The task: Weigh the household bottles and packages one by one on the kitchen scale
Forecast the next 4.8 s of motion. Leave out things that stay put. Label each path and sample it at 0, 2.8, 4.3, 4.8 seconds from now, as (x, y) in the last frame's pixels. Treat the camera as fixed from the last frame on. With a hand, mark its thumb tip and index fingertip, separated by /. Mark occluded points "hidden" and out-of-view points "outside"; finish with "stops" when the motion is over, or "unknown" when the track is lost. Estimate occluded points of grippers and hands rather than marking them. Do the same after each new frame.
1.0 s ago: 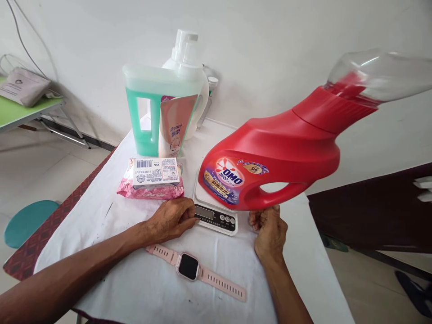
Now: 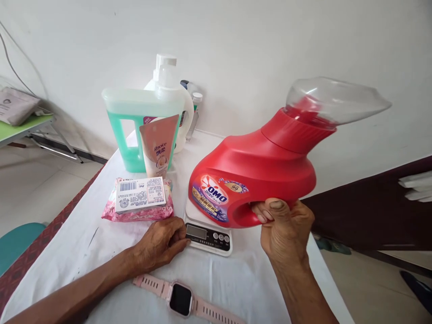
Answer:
red OMO detergent bottle: (260, 169) (245, 119) stops
white bottle with green label: (173, 99) (192, 117) hidden (265, 166)
right hand: (262, 192)/(271, 212) (188, 113)/(198, 124) unknown

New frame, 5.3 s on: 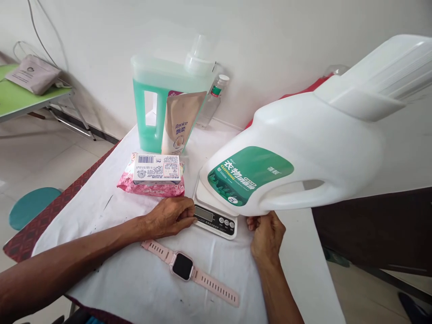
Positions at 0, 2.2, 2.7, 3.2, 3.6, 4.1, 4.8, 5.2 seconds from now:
white bottle with green label: (294, 153) (346, 146) (334, 135) (338, 132) stops
beige Rejoice conditioner tube: (181, 123) (181, 123) (181, 123) (181, 123) (179, 119) (210, 135) (258, 159) (258, 159)
right hand: (260, 204)/(255, 218) (353, 143)/(359, 151) (343, 131)/(344, 138) (222, 120)/(243, 112) (154, 126)/(186, 120) unknown

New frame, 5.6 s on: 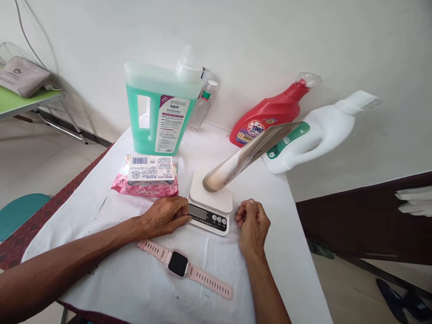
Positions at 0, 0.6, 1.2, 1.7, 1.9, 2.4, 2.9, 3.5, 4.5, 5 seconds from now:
beige Rejoice conditioner tube: (244, 158) (242, 158) (284, 139) (282, 131) (291, 134) (283, 129) (276, 120) stops
translucent jug of green liquid: (162, 106) (162, 106) (162, 106) (162, 106) (162, 106) (162, 106) (162, 106) (167, 112) (284, 141) (275, 154)
right hand: (249, 197)/(241, 207) (210, 181)/(236, 166) (243, 155)/(263, 155) (249, 143)/(264, 145) (249, 144)/(270, 146) (246, 144)/(266, 145) (213, 127)/(230, 120) (162, 116)/(172, 108) (273, 155)/(302, 146) (267, 165)/(283, 155)

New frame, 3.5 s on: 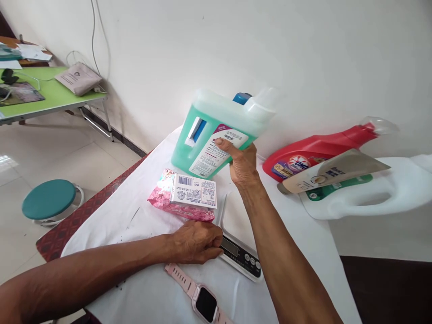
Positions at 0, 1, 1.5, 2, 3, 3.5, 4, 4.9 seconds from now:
translucent jug of green liquid: (217, 135) (369, 199) (347, 209) (349, 210) (349, 210) (349, 210) (349, 210) (427, 224)
right hand: (216, 140)/(225, 133) (363, 218)/(409, 218) (349, 226)/(370, 217) unknown

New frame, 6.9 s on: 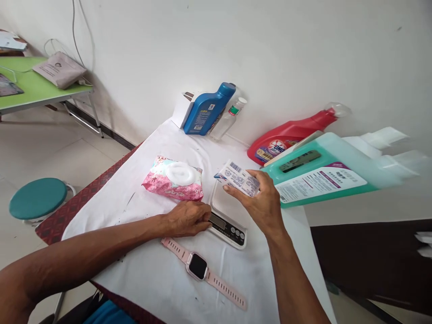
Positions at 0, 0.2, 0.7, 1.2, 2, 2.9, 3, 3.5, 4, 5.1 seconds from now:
small white soap box with barcode: (238, 179) (240, 196) (239, 198) (239, 198) (239, 198) (248, 163) (245, 163) (254, 164) stops
pink wet wipes pack: (173, 179) (173, 179) (173, 179) (173, 179) (173, 179) (173, 179) (173, 179) (173, 179) (174, 175) (242, 201)
right hand: (223, 185)/(240, 174) (229, 199)/(244, 188) (270, 206)/(260, 209) unknown

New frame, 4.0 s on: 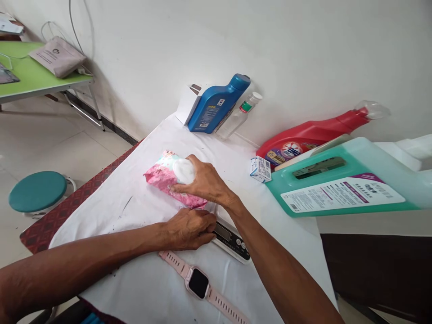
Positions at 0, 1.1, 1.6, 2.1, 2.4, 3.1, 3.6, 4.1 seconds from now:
pink wet wipes pack: (174, 179) (249, 210) (249, 210) (249, 210) (249, 210) (259, 214) (266, 169) hidden
left hand: (211, 236)/(207, 234) (212, 235)/(206, 234) (213, 236)/(208, 233) (215, 234)/(207, 232) (220, 232)/(206, 231) (240, 228)/(282, 189) (274, 183)/(254, 157) unknown
right hand: (171, 188)/(182, 167) (303, 264)/(270, 216) unknown

